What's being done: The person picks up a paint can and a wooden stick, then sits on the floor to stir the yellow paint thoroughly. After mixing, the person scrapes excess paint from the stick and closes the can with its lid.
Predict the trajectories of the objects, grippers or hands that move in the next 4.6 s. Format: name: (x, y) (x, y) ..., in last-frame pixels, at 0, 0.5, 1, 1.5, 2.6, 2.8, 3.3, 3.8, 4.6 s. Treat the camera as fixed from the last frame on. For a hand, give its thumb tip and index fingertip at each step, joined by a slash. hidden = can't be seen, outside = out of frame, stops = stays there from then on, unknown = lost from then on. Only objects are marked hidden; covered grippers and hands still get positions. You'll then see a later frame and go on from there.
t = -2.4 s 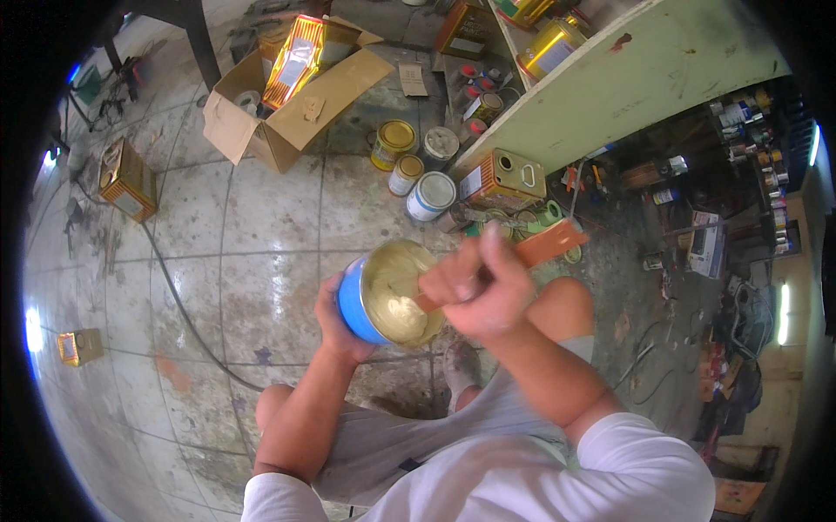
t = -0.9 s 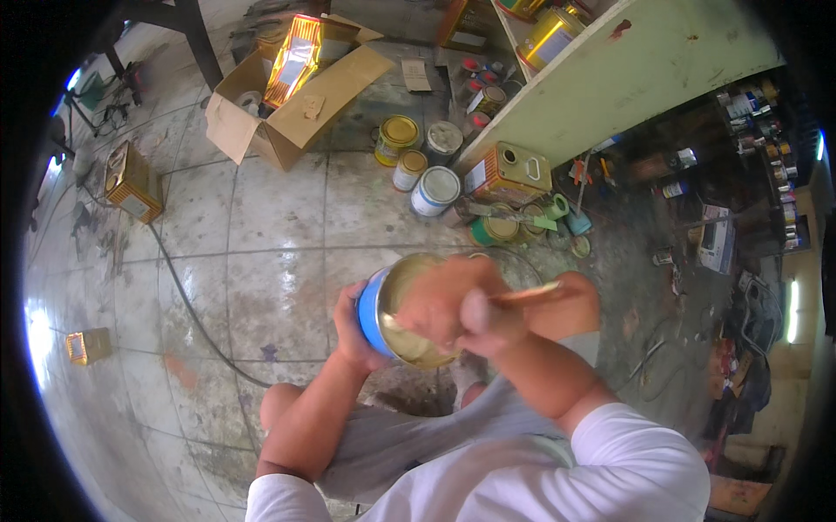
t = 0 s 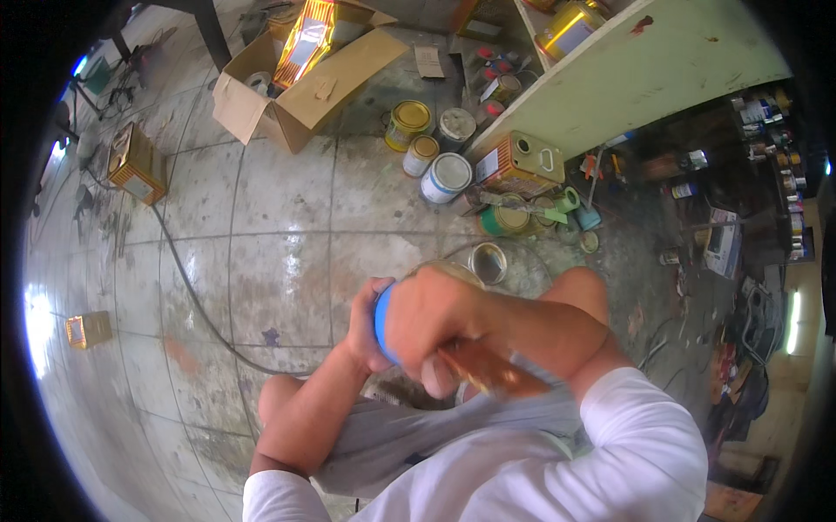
blue can of yellow paint: (384, 317) (431, 319) (433, 340) (412, 288) (422, 280) (403, 252) (408, 255) (407, 252) (416, 222)
wooden stirring stick: (481, 367) (597, 292) (562, 292) (566, 250) (535, 198) (542, 244) (484, 366) (551, 252) (511, 184)
left hand: (384, 277)/(425, 289) (393, 271)/(437, 287) (390, 281)/(444, 281) (358, 259)/(405, 244) (373, 251)/(415, 246) (349, 237)/(392, 228) (349, 239)/(388, 234) (359, 237)/(399, 230) (351, 224)/(380, 212)
right hand: (434, 407)/(440, 377) (643, 342)/(550, 360) (555, 349)/(535, 325) (552, 213)/(527, 267) (527, 167)/(496, 217) (531, 218)/(497, 273) (416, 379)/(438, 357) (596, 215)/(556, 266) (521, 159)/(501, 171)

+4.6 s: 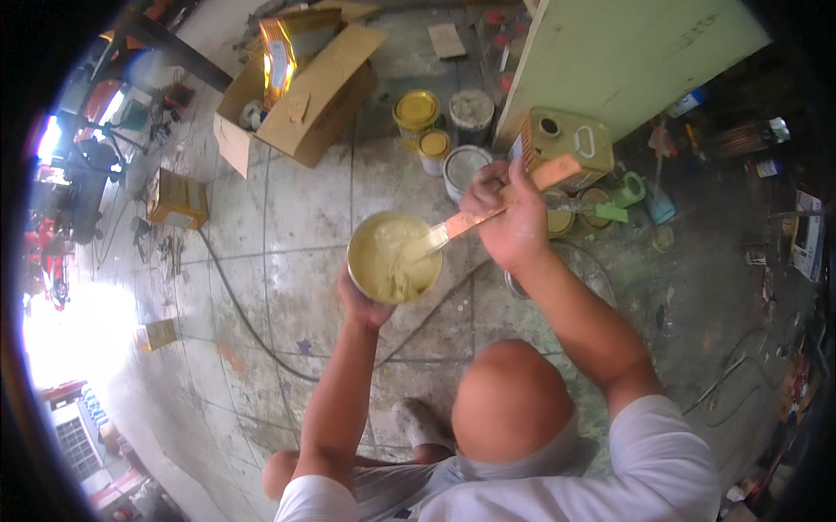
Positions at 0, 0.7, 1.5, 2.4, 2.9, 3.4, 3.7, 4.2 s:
blue can of yellow paint: (395, 258) (401, 284) stops
wooden stirring stick: (490, 209) (459, 277) (450, 278) stops
round metal can lid: (516, 284) (516, 284) (516, 284) (516, 284) (516, 284) (530, 299) (377, 355) (354, 287)
small cardboard scrap: hidden hidden hidden (265, 198) (551, 323) (576, 308) (546, 343) (372, 285)
left hand: (349, 252)/(384, 234) (371, 280)/(368, 288) (253, 120)/(256, 114) (257, 207)/(255, 198) (520, 336)/(516, 322) (515, 311)/(506, 310) (369, 345)/(366, 342) (342, 261)/(336, 259)
right hand: (526, 158)/(495, 181) (449, 272)/(450, 260) (270, 103)/(257, 101) (288, 167)/(309, 181) (551, 325)/(551, 309) (571, 312)/(576, 301) (551, 344)/(547, 335) (389, 288)/(370, 281)

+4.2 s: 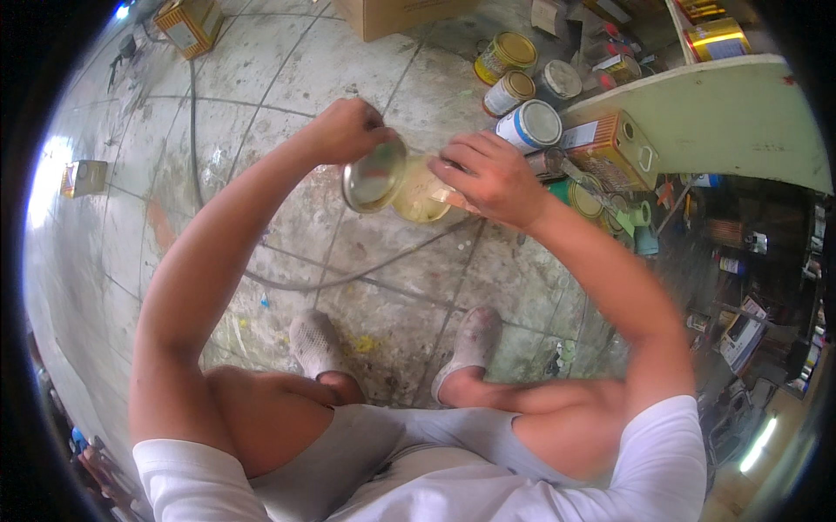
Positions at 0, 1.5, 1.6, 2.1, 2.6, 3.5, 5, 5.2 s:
round metal can lid: (375, 174) (406, 167) (409, 163) (429, 145) (430, 155) (419, 165) (438, 153) (435, 152)
small cardboard scrap: (438, 170) (430, 163) (430, 169) (423, 178) (423, 227) (452, 156) (444, 169) (438, 171)
left hand: (391, 135)/(376, 132) (425, 123)/(411, 127) (426, 121)/(413, 128) (429, 131)/(422, 126) (426, 155)/(424, 142) (421, 145)/(415, 141) (437, 159)/(431, 139) (434, 157)/(426, 140)
right hand: (454, 182)/(439, 164) (443, 172)/(440, 156) (442, 173)/(439, 159) (430, 186)/(420, 175) (447, 226)/(430, 215) (453, 168)/(456, 152) (442, 171)/(444, 167) (437, 175)/(438, 170)

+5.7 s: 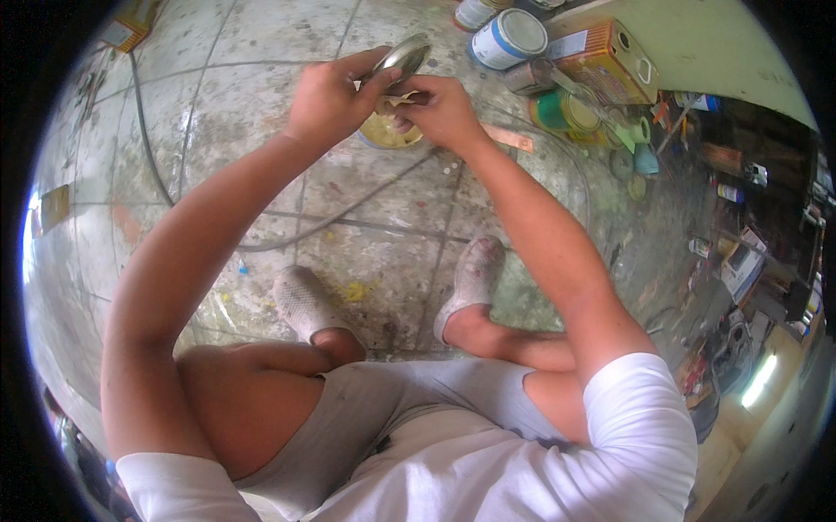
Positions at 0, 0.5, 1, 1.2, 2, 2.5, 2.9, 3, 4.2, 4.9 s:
round metal can lid: (400, 61) (392, 50) (395, 56) (408, 57) (399, 60) (382, 44) (383, 45) (382, 49) (384, 89) (324, 72)
small cardboard scrap: (400, 100) (369, 163) (432, 68) (431, 74) (403, 91) (370, 130) (359, 160) (371, 150) (427, 69) (422, 86)
left hand: (396, 71)/(386, 51) (385, 61)/(378, 41) (386, 64)/(377, 42) (401, 69)/(391, 47) (395, 72)/(381, 54) (375, 54)/(366, 37) (376, 57)/(363, 38) (372, 57)/(362, 38) (386, 53)/(372, 50) (297, 53)/(297, 58)
right hand: (399, 106)/(391, 98) (389, 164)/(379, 157) (419, 80)/(427, 75) (428, 79)/(436, 74) (399, 95)/(400, 93) (381, 138)/(374, 125) (375, 165)/(366, 150) (389, 152)/(379, 134) (429, 86)/(408, 70) (433, 98)/(420, 90)

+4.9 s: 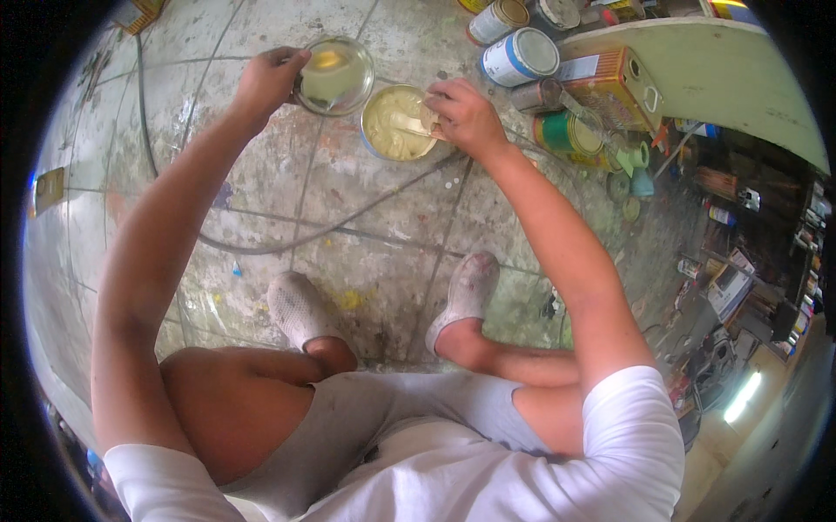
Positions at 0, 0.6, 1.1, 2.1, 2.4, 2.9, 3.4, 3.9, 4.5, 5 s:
blue can of yellow paint: (400, 124) (400, 124) (400, 124) (404, 128) (405, 124) (403, 127) (412, 119) (408, 125) (413, 122) (417, 120)
wooden stirring stick: (423, 128) (423, 128) (423, 128) (500, 110) (482, 83) (457, 98) (473, 66) (469, 81) (452, 97) (489, 86)
round metal can lid: (333, 76) (314, 134) (310, 132) stops
small cardboard scrap: (432, 99) (477, 88) (313, 167) (302, 158) stops
left hand: (309, 54)/(306, 59) (292, 109)/(293, 111) (277, 117)/(270, 110) (429, 171)/(357, 121) (426, 158)/(368, 105) (421, 158)/(369, 109) (427, 152)/(377, 100) stops
right hand: (442, 112)/(429, 103) (477, 94)/(476, 90) (315, 178)/(315, 177) (530, 73)/(508, 109) (466, 64)/(457, 98) (473, 79)/(467, 117) (503, 55)/(496, 94) (453, 67)/(454, 104) (434, 87)/(452, 114) (555, 56)/(531, 83)

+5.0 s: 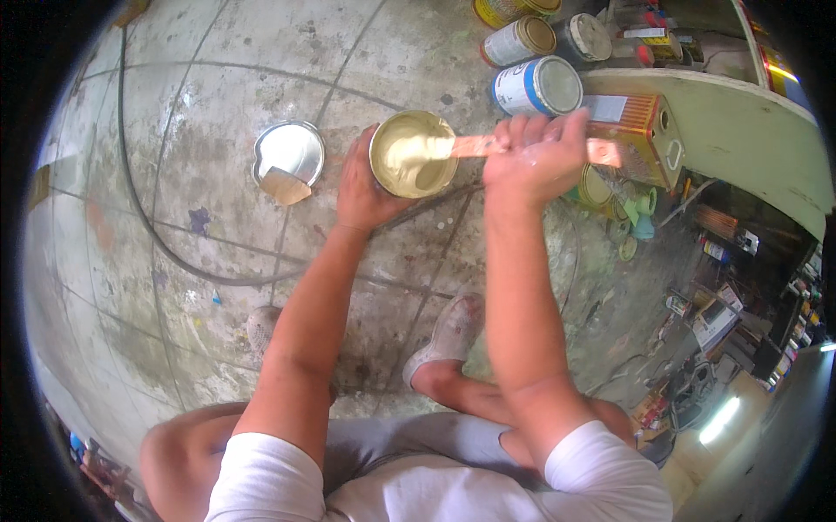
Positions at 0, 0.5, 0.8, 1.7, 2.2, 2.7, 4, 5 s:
wooden stirring stick: (503, 147) (474, 173) (503, 131) (445, 117) (468, 109) (491, 120) (498, 87) (473, 90)
small cardboard scrap: (283, 187) (283, 187) (283, 187) (283, 187) (287, 184) (289, 191) (399, 232) (452, 156)
left hand: (421, 191)/(377, 127) (422, 192)/(375, 130) (423, 191)/(379, 130) (423, 193)/(385, 130) (283, 190)/(256, 178) (272, 164)/(253, 147) (499, 104)/(490, 80) outside/(517, 17)
right hand: (585, 109)/(552, 139) (516, 125)/(496, 165) (547, 87)/(519, 122) (420, 88)/(426, 102) (454, 99)/(471, 102) (349, 193)/(359, 195) (405, 232)/(412, 212) (470, 174)/(462, 156)

